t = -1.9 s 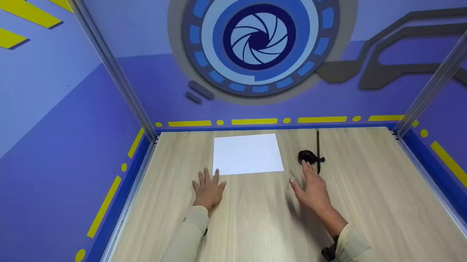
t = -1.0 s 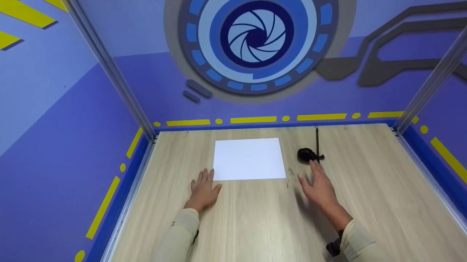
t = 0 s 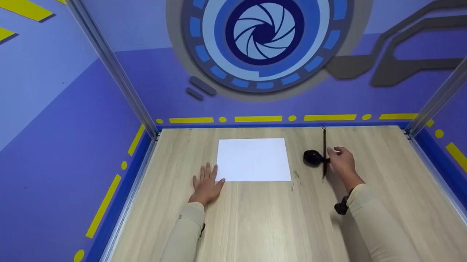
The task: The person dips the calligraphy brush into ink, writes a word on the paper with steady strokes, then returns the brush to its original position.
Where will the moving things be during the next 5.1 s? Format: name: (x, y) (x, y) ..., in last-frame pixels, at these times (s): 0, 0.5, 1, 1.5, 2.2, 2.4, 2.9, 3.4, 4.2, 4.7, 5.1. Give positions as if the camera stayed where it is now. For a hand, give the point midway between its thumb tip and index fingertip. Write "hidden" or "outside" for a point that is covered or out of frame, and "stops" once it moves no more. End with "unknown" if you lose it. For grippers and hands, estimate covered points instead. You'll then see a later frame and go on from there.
right hand: (334, 150) (331, 153) (329, 155) (329, 155) (328, 155) (328, 156) (326, 158) (326, 157) (325, 158) (327, 157) (331, 152)

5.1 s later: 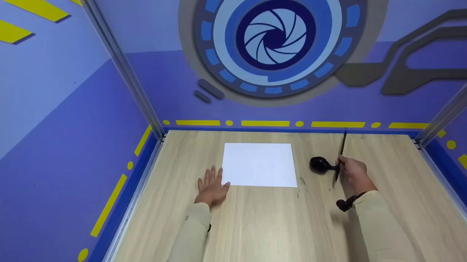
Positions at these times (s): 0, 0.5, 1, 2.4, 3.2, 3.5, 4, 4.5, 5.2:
dark calligraphy brush: (340, 158) (345, 150) (347, 150) (357, 153) (360, 157) (360, 159) (357, 161) (359, 161) (346, 164)
right hand: (338, 160) (344, 154) (344, 156) (350, 160) (347, 164) (345, 164) (343, 165) (345, 164) (336, 165)

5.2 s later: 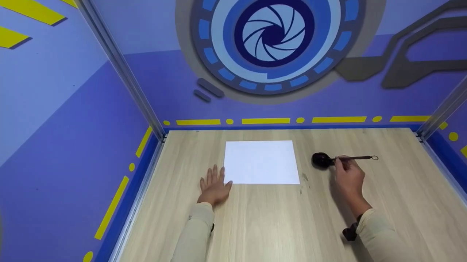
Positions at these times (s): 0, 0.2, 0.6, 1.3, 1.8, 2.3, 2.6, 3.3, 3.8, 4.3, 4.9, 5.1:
dark calligraphy brush: (349, 159) (346, 159) (358, 157) (358, 158) (348, 158) (352, 156) (354, 158) (351, 159) (356, 156) stops
right hand: (338, 160) (336, 162) (342, 159) (346, 159) (338, 161) (338, 160) (340, 162) (339, 162) (343, 158) (344, 158) stops

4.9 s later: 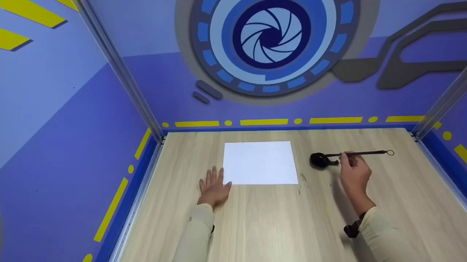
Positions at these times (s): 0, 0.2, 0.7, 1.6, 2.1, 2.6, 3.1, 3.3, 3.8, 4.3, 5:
dark calligraphy brush: (356, 154) (357, 154) (357, 154) (356, 154) (359, 153) (361, 154) (361, 152) (361, 152) (348, 150) (310, 148) (272, 145)
right hand: (344, 156) (345, 156) (346, 157) (346, 157) (348, 157) (348, 156) (348, 155) (347, 154) (335, 152) (300, 151) (263, 149)

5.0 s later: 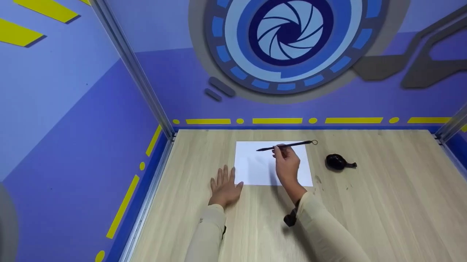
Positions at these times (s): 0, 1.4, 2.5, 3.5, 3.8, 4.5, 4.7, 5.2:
dark calligraphy brush: (286, 146) (275, 146) (269, 148) (265, 149) (266, 149) (268, 146) (271, 144) (276, 144)
right hand: (277, 150) (267, 148) (262, 150) (260, 153) (260, 155) (264, 154) (267, 152) (269, 151)

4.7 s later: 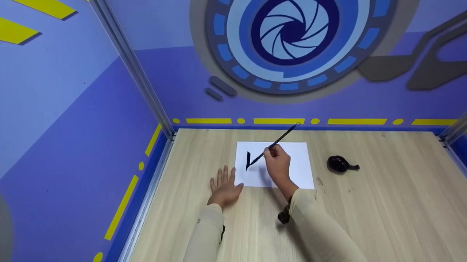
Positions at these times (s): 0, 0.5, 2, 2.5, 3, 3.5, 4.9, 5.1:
dark calligraphy brush: (273, 145) (278, 145) (268, 153) (266, 153) (268, 150) (271, 149) stops

